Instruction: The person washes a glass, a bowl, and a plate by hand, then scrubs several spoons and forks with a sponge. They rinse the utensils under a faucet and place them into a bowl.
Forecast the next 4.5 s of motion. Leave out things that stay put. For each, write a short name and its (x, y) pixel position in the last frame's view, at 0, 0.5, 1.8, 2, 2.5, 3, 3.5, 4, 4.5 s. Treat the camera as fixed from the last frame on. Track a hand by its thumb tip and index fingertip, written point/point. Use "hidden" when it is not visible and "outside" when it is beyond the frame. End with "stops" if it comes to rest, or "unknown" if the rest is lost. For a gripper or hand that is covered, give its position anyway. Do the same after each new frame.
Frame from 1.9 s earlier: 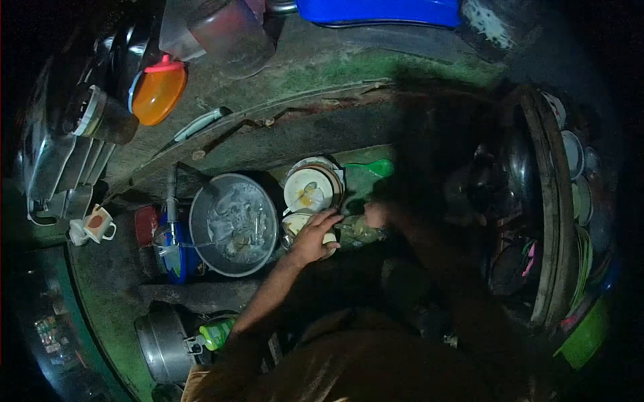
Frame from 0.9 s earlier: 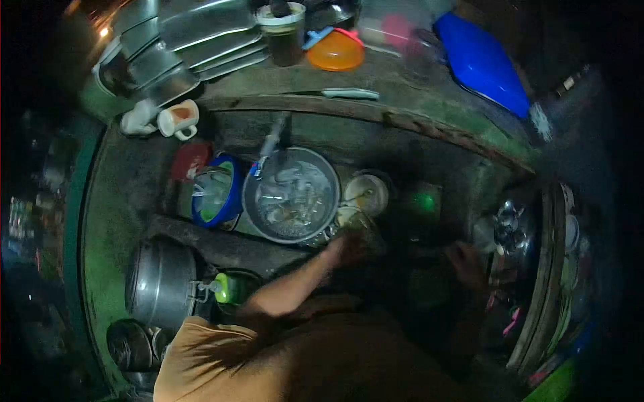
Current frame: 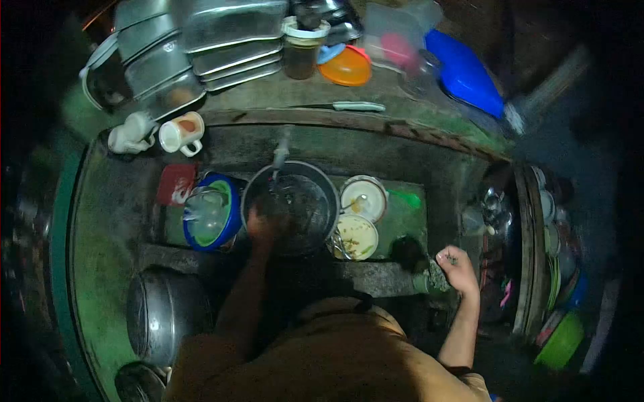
clear glass mug: (274, 206) (362, 225) (277, 208) (274, 207) (277, 208) (360, 227) (425, 242) (416, 257) (416, 261)
green-grey scrubbing sponge: (437, 274) (458, 275) (469, 274) (470, 275) (477, 280) (477, 271) (477, 261) (439, 263) (424, 257)
left hand: (282, 215)/(267, 199) (353, 233)/(353, 219) (287, 218)/(263, 200) (281, 215)/(257, 199) (286, 223)/(261, 206) (350, 237)/(345, 223) (416, 251)/(431, 231) (416, 273)/(427, 242) (416, 273)/(435, 247)
right hand: (438, 257)/(442, 258) (462, 262)/(462, 262) (476, 262)/(475, 253) (478, 265)/(476, 255) (485, 274)/(481, 265) (481, 281)/(483, 271) (473, 268)/(481, 256) (444, 271)/(445, 256) (413, 277)/(412, 269)

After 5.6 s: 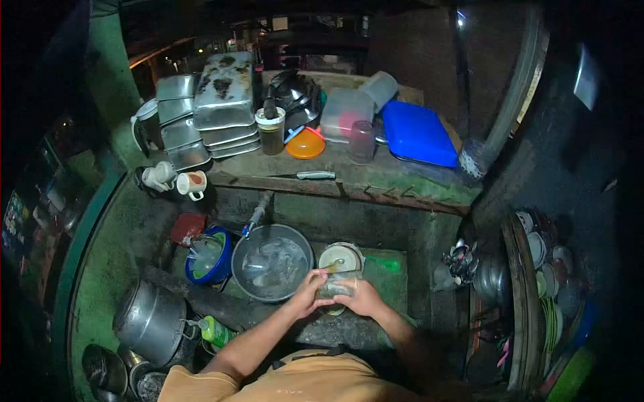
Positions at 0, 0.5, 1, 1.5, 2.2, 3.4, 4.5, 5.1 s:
clear glass mug: (338, 285) (333, 295) (346, 290) (346, 292) (334, 302) (281, 277) hidden hidden
green-grey scrubbing sponge: (348, 286) (364, 290) (360, 294) (359, 291) (352, 297) (293, 284) (374, 322) hidden
left hand: (324, 275)/(329, 272) (318, 277)/(329, 291) (339, 271)/(341, 278) (346, 272)/(350, 283) (332, 293)/(337, 283) (284, 285)/(281, 278) (270, 278)/(270, 268) (258, 317)/(247, 309)
right hand: (337, 299)/(336, 279) (354, 300)/(353, 289) (346, 300)/(350, 290) (355, 289)/(353, 290) (343, 290)/(346, 297) (289, 284)/(296, 278) (376, 308)/(373, 315) (356, 294)/(357, 293)

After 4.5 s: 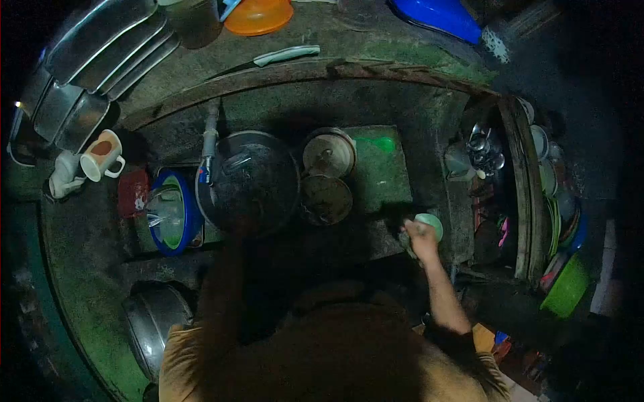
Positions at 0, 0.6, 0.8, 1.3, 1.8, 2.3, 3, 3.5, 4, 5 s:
green-grey scrubbing sponge: (409, 239) hidden hidden hidden hidden hidden hidden (325, 210) hidden hidden
cream plate with food scraps: (326, 200) (330, 198) (349, 191) (379, 173) stops
bunch of metal spoons and forks: hidden hidden (352, 186) (352, 186) (352, 186) (339, 189) (320, 194) (344, 186) (348, 191) (376, 197)
pair of metal spoons: hidden (316, 205) (333, 195) (367, 170) stops
left hand: (252, 205)/(246, 192) (269, 274)/(250, 268) (273, 278)/(259, 273) (283, 277)/(275, 271) (286, 285)/(280, 281) (274, 313)/(268, 308) (309, 213)/(309, 212) (314, 210)/(317, 210) (316, 206)/(321, 207) (340, 229)/(342, 225)
right hand: (408, 223)/(404, 230) (356, 189)/(356, 186) (376, 181)/(374, 180) (400, 179)/(400, 181) (340, 204)/(341, 201) (292, 196)/(297, 194) (320, 221)/(321, 218) (327, 203)/(327, 203) (341, 214)/(340, 213) (365, 175)/(368, 173)

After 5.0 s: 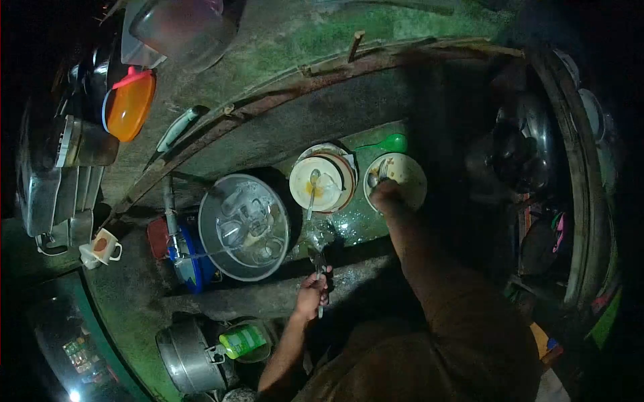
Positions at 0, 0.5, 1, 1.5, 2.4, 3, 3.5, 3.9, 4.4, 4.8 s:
green-grey scrubbing sponge: hidden hidden (409, 217) (340, 265) (343, 280) (346, 292) (367, 275) (347, 278) (364, 300) (342, 246)
bunch of metal spoons and forks: (320, 271) (317, 268) (331, 245) (303, 249) (294, 261) (323, 271) (327, 261) (305, 267) (300, 270) (307, 256)
pair of metal spoons: (377, 179) (383, 191) (384, 186) (305, 244) hidden hidden hidden hidden hidden hidden
left hand: (324, 278)/(329, 271) (320, 271)/(328, 270) (330, 240)/(343, 237) (300, 253)/(310, 254) (288, 265)/(300, 258) (330, 289)/(331, 284) (341, 287)/(339, 287) (313, 291)/(316, 288) (308, 295)/(310, 294) (319, 297)/(321, 299)
right hand: (374, 192)/(380, 187) (392, 204)/(397, 201) (394, 211)/(392, 203) (323, 260)/(323, 252) (298, 268)/(296, 265) (331, 283)/(331, 282) (352, 256)/(354, 253) (338, 268)/(335, 264) (349, 283)/(347, 273) (332, 231)/(334, 225)

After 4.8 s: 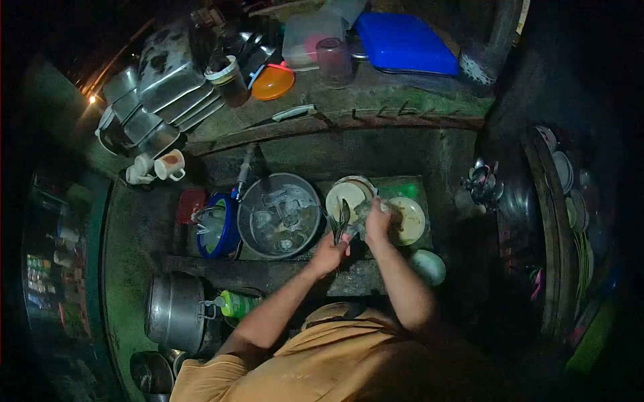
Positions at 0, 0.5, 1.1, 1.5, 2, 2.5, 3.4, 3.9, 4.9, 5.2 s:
green-grey scrubbing sponge: (370, 214) (352, 201) (366, 209) (319, 203) (301, 226) (294, 197) (348, 196) (307, 229) (307, 210) (322, 202)
bunch of metal spoons and forks: (339, 227) (329, 225) (316, 236) (283, 227) (266, 219) (261, 230) (317, 227) (279, 227) (288, 224) (302, 220)
left hand: (347, 243)/(347, 248) (336, 236)/(338, 230) (327, 244)/(326, 241) (297, 226)/(302, 226) (270, 222)/(276, 223) (280, 228)/(279, 217) (328, 225)/(329, 224) (288, 223)/(293, 230) (300, 230)/(302, 236) (318, 231)/(318, 231)
right hand: (368, 200)/(368, 200) (349, 194)/(357, 190) (368, 199)/(355, 194) (316, 205)/(317, 203) (291, 228)/(296, 226) (288, 188)/(290, 190) (357, 173)/(353, 177) (299, 225)/(300, 223) (301, 200)/(307, 195) (319, 187)/(327, 186)

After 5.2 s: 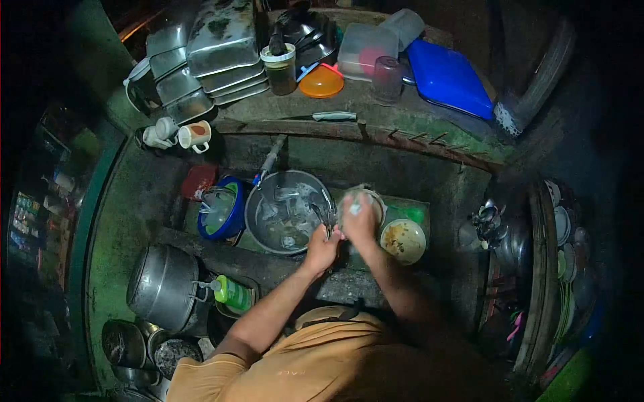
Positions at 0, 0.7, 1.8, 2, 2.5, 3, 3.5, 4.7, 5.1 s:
green-grey scrubbing sponge: (351, 208) (378, 218) (321, 236) (315, 204) (331, 225) (359, 231) (363, 219) (368, 204) (390, 187)
bunch of metal spoons and forks: (326, 221) (334, 240) (269, 206) (276, 210) (307, 219) (314, 223) (333, 227) (333, 228) (325, 223)
left hand: (339, 235)/(339, 235) (343, 242)/(345, 239) (282, 207)/(287, 206) (286, 216)/(291, 214) (315, 231)/(312, 233) (326, 227)/(327, 232) (343, 233)/(341, 233) (347, 236)/(345, 243) (339, 232)/(339, 238)
right hand: (351, 194)/(358, 194) (375, 195)/(370, 205) (306, 229)/(319, 227) (305, 205)/(315, 200) (325, 205)/(324, 207) (351, 216)/(349, 216) (366, 202)/(366, 200) (364, 194)/(374, 191) (392, 174)/(393, 177)

